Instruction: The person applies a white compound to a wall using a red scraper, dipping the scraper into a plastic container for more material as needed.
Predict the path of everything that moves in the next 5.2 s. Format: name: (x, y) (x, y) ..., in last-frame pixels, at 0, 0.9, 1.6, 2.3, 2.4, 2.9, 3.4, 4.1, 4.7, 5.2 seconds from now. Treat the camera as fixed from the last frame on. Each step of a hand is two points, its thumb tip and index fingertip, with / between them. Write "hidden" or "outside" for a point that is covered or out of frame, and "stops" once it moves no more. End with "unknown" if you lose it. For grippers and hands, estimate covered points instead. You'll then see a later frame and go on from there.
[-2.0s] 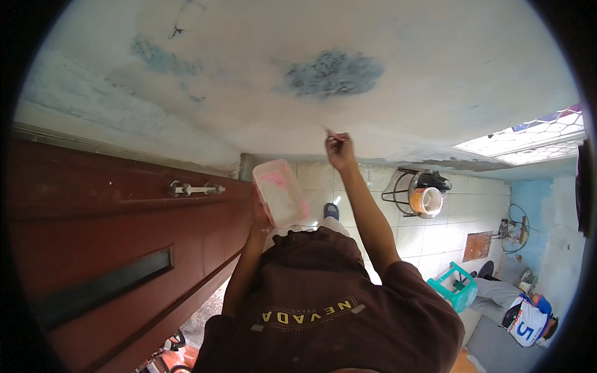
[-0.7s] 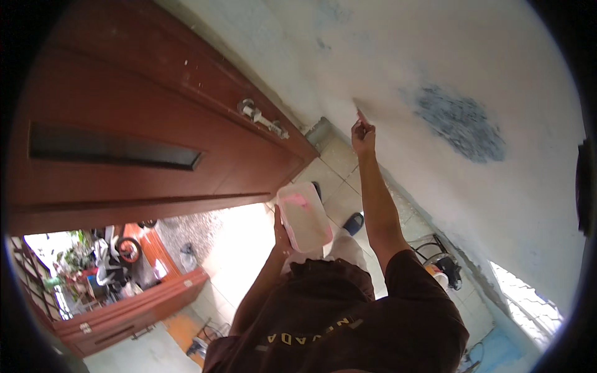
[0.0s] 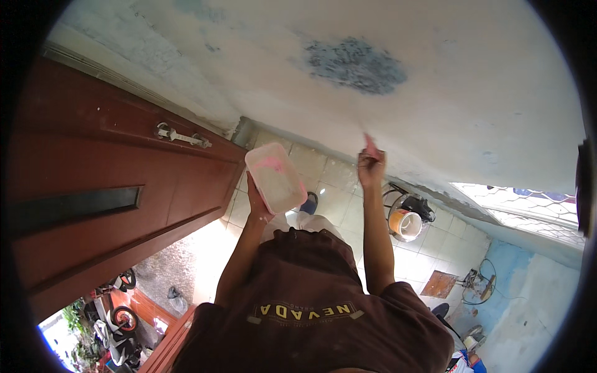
pink plastic container: (276, 178) (279, 179) (255, 194) (327, 161) (324, 161) (270, 163) (261, 149) (252, 133) (245, 138) (252, 143)
red scraper: (370, 145) (386, 134) (318, 104) (396, 186) (400, 187) (358, 91) (387, 115) (360, 106) (367, 97) (378, 72)
left hand: (246, 172)/(275, 162) (248, 176)/(271, 165) (226, 190)/(251, 177) (298, 140)/(325, 135) (295, 143)/(320, 136) (236, 155)/(259, 140) (231, 133)/(255, 124) (226, 114)/(250, 108) (221, 116)/(245, 110) (231, 120)/(257, 121)
right hand: (376, 148)/(372, 140) (394, 134)/(385, 120) (332, 113)/(325, 108) (403, 199)/(406, 189) (409, 199)/(411, 188) (375, 95)/(361, 84) (398, 120)/(385, 106) (364, 119)/(366, 111) (366, 102)/(368, 106) (400, 79)/(394, 78)

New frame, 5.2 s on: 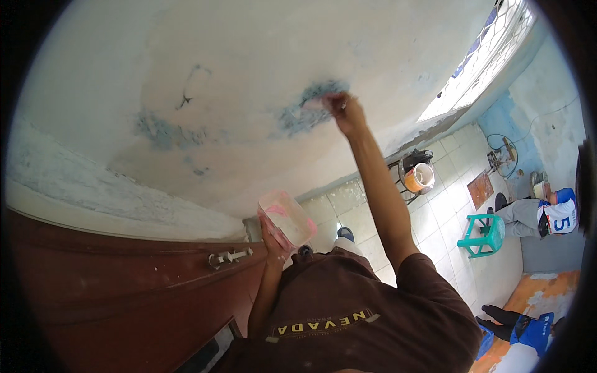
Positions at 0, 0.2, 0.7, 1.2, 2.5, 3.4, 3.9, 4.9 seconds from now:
pink plastic container: (287, 220) (286, 220) (282, 225) (282, 228) (311, 209) (345, 212) (362, 221) (381, 198)
red scraper: (324, 101) (356, 71) (340, 66) (319, 93) (341, 59) (398, 175) (391, 201) (398, 182)
left hand: (260, 216)/(276, 204) (259, 219)/(273, 204) (254, 224)/(268, 207) (252, 225)/(269, 208) (283, 211)/(290, 192) (322, 227)/(325, 202) (345, 243)/(340, 213) (365, 206)/(367, 182)
right hand: (339, 93)/(336, 95) (373, 77)/(366, 75) (364, 60)/(354, 60) (327, 89)/(321, 92) (363, 52)/(348, 51) (410, 178)/(403, 173) (401, 198)/(395, 190) (405, 193)/(398, 179)

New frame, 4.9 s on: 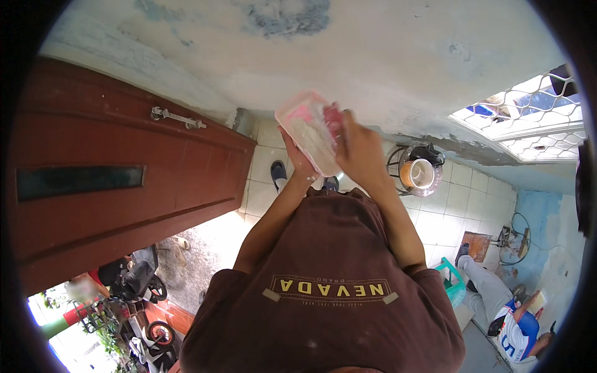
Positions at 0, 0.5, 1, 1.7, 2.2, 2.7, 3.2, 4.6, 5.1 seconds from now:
pink plastic container: (311, 133) (317, 136) (327, 137) (323, 140) (324, 136) (327, 132) stops
red scraper: (330, 124) (340, 130) (339, 136) (330, 136) (339, 127) (352, 119) (325, 127) (333, 128) (342, 125)
left hand: (281, 127)/(307, 109) (286, 126)/(316, 112) (300, 125)/(327, 114) (295, 129)/(322, 119) (300, 124)/(325, 111) (300, 117)/(328, 106) (298, 118)/(324, 108) (296, 127)/(321, 113) (293, 122)/(322, 107)
right hand: (333, 143)/(332, 121) (347, 138)/(351, 122) (345, 145)/(348, 132) (335, 146)/(338, 130) (342, 140)/(345, 127) (355, 125)/(359, 113) (329, 136)/(334, 126) (344, 141)/(343, 122) (349, 132)/(353, 118)

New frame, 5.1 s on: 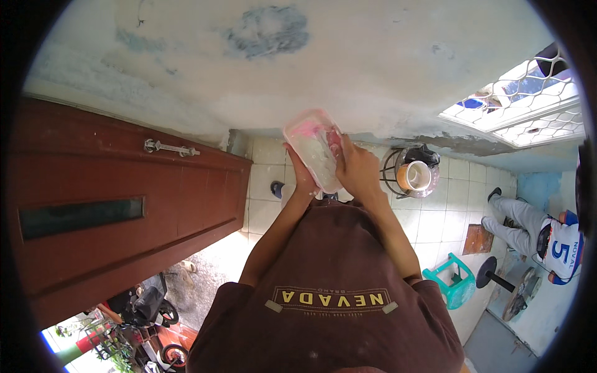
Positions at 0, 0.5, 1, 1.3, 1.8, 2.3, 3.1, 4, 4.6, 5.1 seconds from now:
pink plastic container: (314, 149) (318, 153) (309, 158) (297, 164) (255, 153) (223, 130) (213, 128) stops
red scraper: (332, 144) (330, 149) (342, 157) (334, 163) (299, 121) (235, 37) outside (254, 51) (222, 53) outside
left hand: (283, 145)/(311, 126) (288, 148)/(315, 131) (278, 152)/(309, 133) (266, 162)/(289, 142) (226, 156)/(249, 136) (195, 130)/(219, 114) (189, 122)/(211, 110) (190, 126)/(211, 115) stops
right hand: (339, 150)/(342, 135) (338, 158)/(341, 142) (355, 150)/(355, 142) (344, 154)/(331, 145) (314, 116)/(303, 111) (249, 33)/(234, 32) outside (259, 44)/(251, 42) (233, 44)/(224, 49) outside

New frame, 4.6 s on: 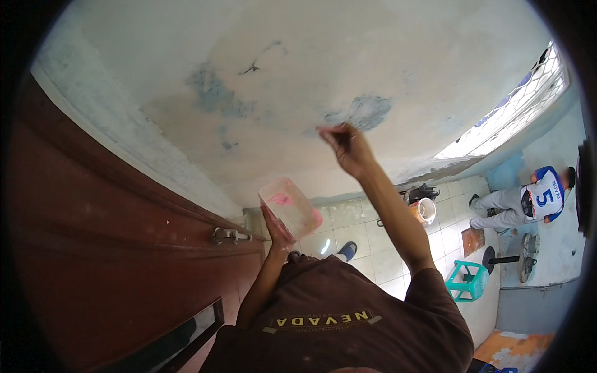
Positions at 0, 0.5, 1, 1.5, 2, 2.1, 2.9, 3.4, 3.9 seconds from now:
red scraper: (329, 131) (374, 81) (363, 44) (364, 85) (326, 134) (324, 121) (355, 70) (295, 131) (334, 120)
left hand: (262, 207)/(280, 194) (262, 207)/(281, 194) (265, 210)/(283, 197) (268, 203)/(287, 191) (266, 205)/(284, 193) (268, 204)/(286, 192) (264, 210)/(284, 197) (256, 216)/(272, 200) (257, 229)/(266, 209)
right hand: (341, 125)/(335, 129) (387, 82)/(375, 78) (394, 61)/(380, 49) (380, 79)/(363, 76) (335, 126)/(326, 129) (334, 116)/(320, 115) (377, 71)/(363, 57) (308, 128)/(293, 125) (352, 119)/(344, 113)

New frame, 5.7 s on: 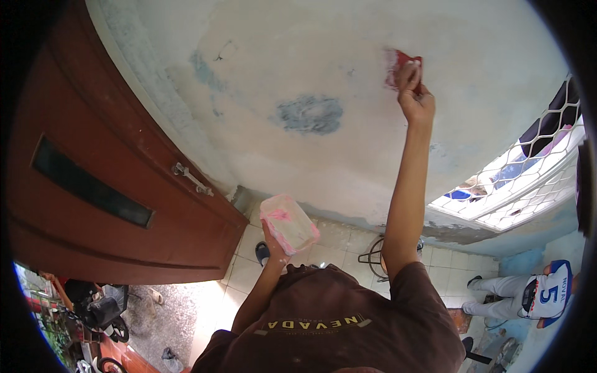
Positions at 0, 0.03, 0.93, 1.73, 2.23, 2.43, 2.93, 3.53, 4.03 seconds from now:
pink plastic container: (289, 224) (290, 224) (299, 221) (288, 201) (279, 185) (271, 182) (264, 182) (254, 186) (245, 191)
red scraper: (403, 71) (412, 70) (368, 145) (367, 85) (406, 98) (358, 88) (368, 97) (310, 154) (317, 108)
left hand: (262, 220)/(281, 208) (262, 220)/(282, 207) (273, 214)/(291, 204) (264, 188)/(283, 181) (257, 167)/(275, 164) (250, 167)/(267, 164) (244, 167)/(262, 165) (232, 174)/(251, 170) (224, 181)/(242, 177)
right hand: (416, 78)/(412, 64) (425, 81)/(422, 66) (384, 154)/(380, 145) (373, 92)/(382, 93) (393, 103)/(400, 90) (353, 106)/(349, 85) (361, 109)/(366, 92) (307, 168)/(312, 153) (312, 122)/(309, 104)

